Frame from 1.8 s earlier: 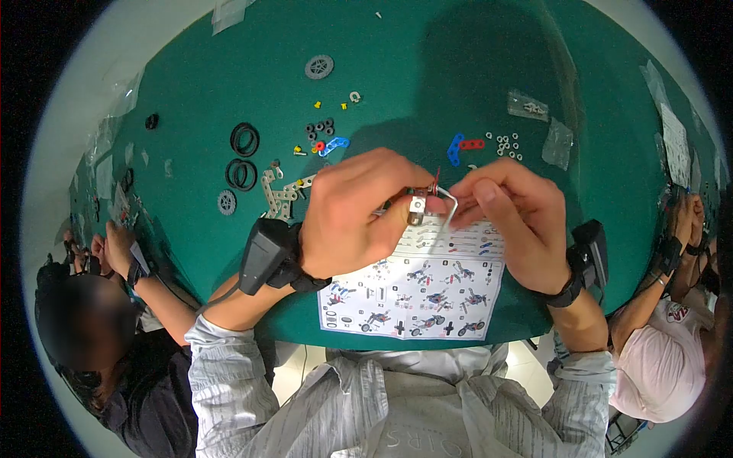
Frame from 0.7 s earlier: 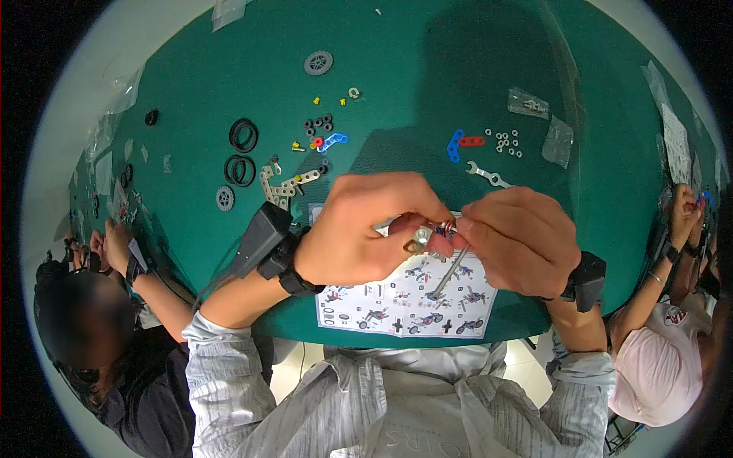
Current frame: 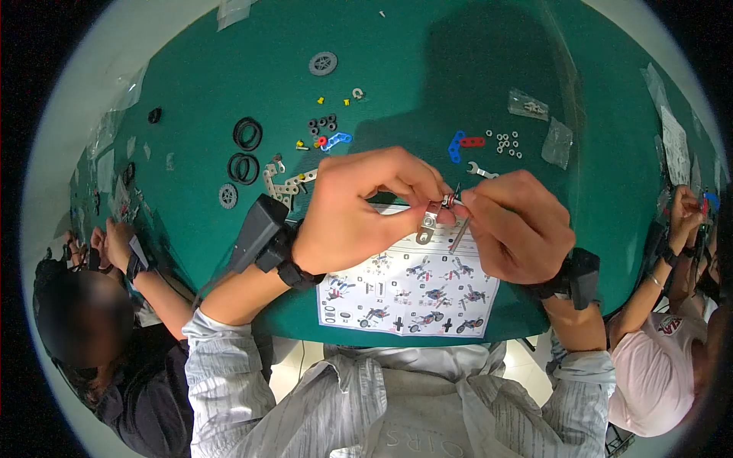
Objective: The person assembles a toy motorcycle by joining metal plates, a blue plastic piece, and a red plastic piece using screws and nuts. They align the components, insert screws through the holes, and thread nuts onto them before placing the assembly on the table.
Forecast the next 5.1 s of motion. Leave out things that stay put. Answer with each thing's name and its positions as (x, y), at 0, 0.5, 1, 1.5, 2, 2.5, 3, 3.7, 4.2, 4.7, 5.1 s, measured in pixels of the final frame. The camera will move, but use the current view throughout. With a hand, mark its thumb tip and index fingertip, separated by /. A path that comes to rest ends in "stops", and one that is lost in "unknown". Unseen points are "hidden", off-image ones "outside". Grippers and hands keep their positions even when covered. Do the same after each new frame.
metal toy motorcycle frame with red and blue plates: (441, 206) (433, 212) (438, 208) (440, 206) (439, 202) (440, 192) (444, 191) (438, 194) (443, 193) (439, 199) (439, 199)
silver L-shaped hex key: (460, 235) (450, 241) (454, 237) (451, 235) (449, 234) (447, 214) (448, 218) (462, 180) (487, 185) (470, 207) (475, 199)
left hand: (425, 209)/(431, 194) (420, 203)/(430, 194) (421, 205)/(436, 188) (420, 202)/(432, 187) (416, 206)/(426, 188) (410, 200)/(419, 183) (415, 206)/(432, 180) (416, 199)/(426, 185) (420, 197)/(436, 176) (422, 200)/(435, 183) (418, 196)/(429, 184)
right hand: (473, 212)/(471, 198) (466, 219)/(465, 205) (468, 226)/(463, 201) (463, 215)/(465, 201) (466, 215)/(462, 203) (447, 214)/(452, 199) (464, 219)/(455, 200) (447, 194)/(457, 203) (459, 190)/(457, 196) (447, 221)/(469, 214) (446, 217)/(463, 213)

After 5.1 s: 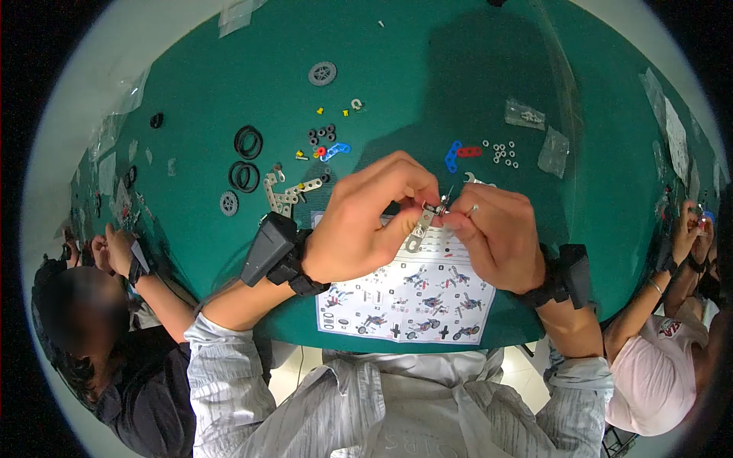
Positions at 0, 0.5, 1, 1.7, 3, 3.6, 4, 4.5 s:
metal toy motorcycle frame with red and blue plates: (435, 211) (435, 201) (448, 201) (450, 202) (445, 174) (442, 183) (442, 176) (434, 161)
silver L-shaped hex key: (471, 211) (476, 184) (468, 246) (467, 237) (457, 169) (458, 184) (461, 176) (481, 173)
left hand: (415, 207)/(426, 196) (421, 215)/(431, 192) (430, 221)/(436, 203) (428, 220)/(434, 204) (426, 186)/(431, 170) (425, 179)/(433, 171) (432, 217)/(435, 166) (427, 199)/(423, 157)
right hand: (442, 228)/(459, 224) (451, 202)/(450, 211) (451, 225)/(457, 209) (452, 231)/(461, 220) (450, 199)/(446, 191) (445, 208)/(443, 209) (456, 197)/(448, 196) (460, 185)/(442, 173)

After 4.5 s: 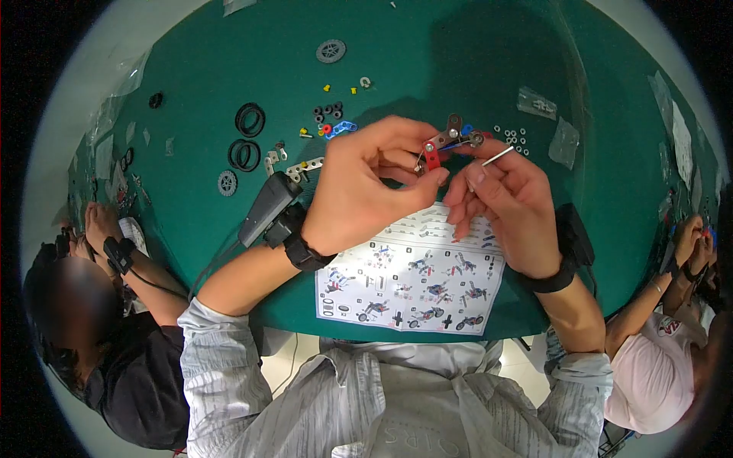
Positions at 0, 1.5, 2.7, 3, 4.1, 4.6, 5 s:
metal toy motorcycle frame with red and blue plates: (447, 142) (470, 174) (481, 230) (483, 204) (465, 161) (448, 137) (464, 147)
silver L-shaped hex key: (495, 157) (518, 200) (507, 266) (530, 196) hidden (510, 159) (514, 165)
left hand: (437, 181)/(435, 137) (438, 215)/(440, 191) (450, 249)/(459, 237) (446, 222)/(451, 205) (438, 178)/(431, 176) (427, 165)/(425, 160) (445, 185)/(435, 181)
right hand: (473, 167)/(454, 155) (469, 183)/(465, 178) (478, 230)/(491, 234) (482, 207)/(484, 216) (489, 160)/(472, 143) (498, 175)/(485, 160) (487, 169)/(474, 160)

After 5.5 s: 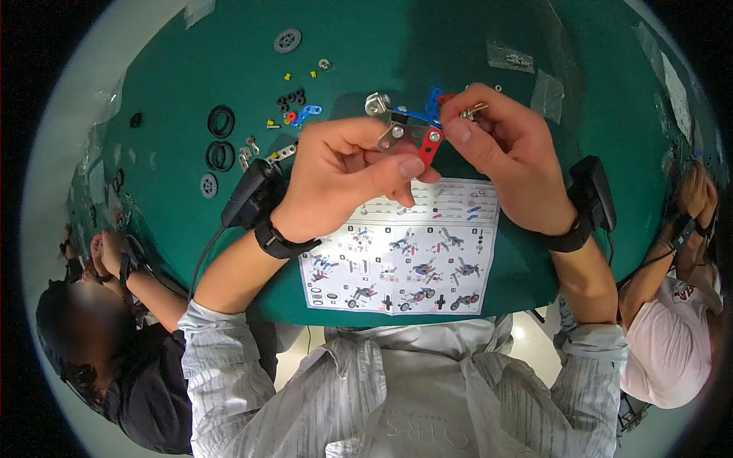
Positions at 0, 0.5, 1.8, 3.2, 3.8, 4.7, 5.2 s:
metal toy motorcycle frame with red and blue plates: (417, 125) (422, 136) (440, 159) (423, 136) (413, 133) (418, 152) (422, 131)
left hand: (409, 171)/(419, 156) (405, 169)/(414, 182) (417, 195)/(425, 144) (392, 155)/(401, 130) (405, 160)/(389, 107) (390, 162)/(381, 134) (395, 150)/(392, 111)
right hand: (446, 131)/(441, 130) (453, 131)/(451, 137) (458, 137)/(459, 151) (427, 167)/(425, 162) (440, 128)/(442, 147) (442, 145)/(450, 162) (448, 125)/(450, 144)

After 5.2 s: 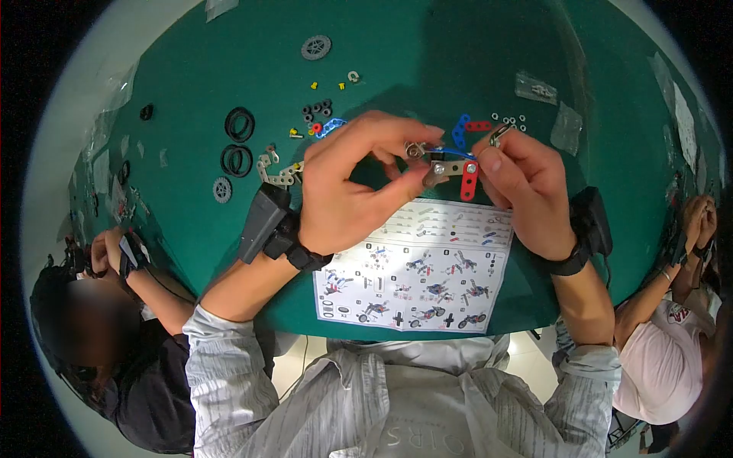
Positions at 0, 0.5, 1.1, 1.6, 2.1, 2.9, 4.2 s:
metal toy motorcycle frame with red and blue plates: (454, 159) (463, 155) (464, 152) (440, 177) (459, 190) (454, 182) (424, 195)
silver L-shaped hex key: hidden hidden hidden (503, 188) (509, 180) (517, 169) (479, 196)
left hand: (425, 175)/(428, 137) (424, 178)/(436, 119) (428, 172)/(434, 132) (432, 192)/(445, 155) (439, 208)/(442, 183) (433, 180)/(440, 156) (436, 167)/(453, 165)
right hand: (480, 156)/(478, 174) (491, 151)/(485, 167) (482, 156)/(483, 153) (463, 191)/(468, 176) (476, 214)/(462, 207) (472, 181)/(471, 150) (442, 213)/(458, 196)

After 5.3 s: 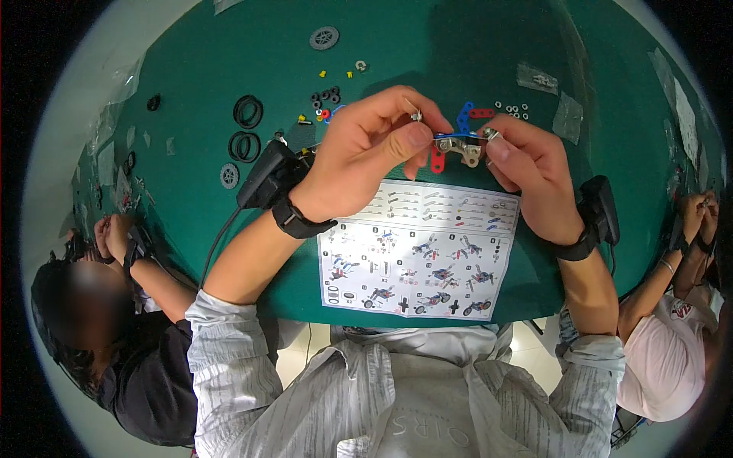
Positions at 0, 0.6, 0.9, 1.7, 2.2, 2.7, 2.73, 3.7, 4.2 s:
metal toy motorcycle frame with red and blue plates: (455, 142) (451, 137) (459, 137) (457, 141) (460, 147) (464, 157) (464, 158) (463, 157) (460, 126)
left hand: (427, 134)/(446, 130) (433, 150)/(448, 125) (429, 147)/(455, 128) (430, 141)/(450, 129) (429, 142)/(450, 135) (435, 153)/(449, 150) (435, 153)/(449, 151) (433, 160)/(451, 152) (428, 146)/(446, 122)
right hand: (487, 145)/(475, 163) (478, 152)/(471, 157) (494, 141)/(478, 153) (467, 175)/(473, 153) (469, 175)/(480, 143) (462, 185)/(493, 163) (462, 186)/(493, 163) (465, 182)/(486, 158) (632, 419)/(662, 394)

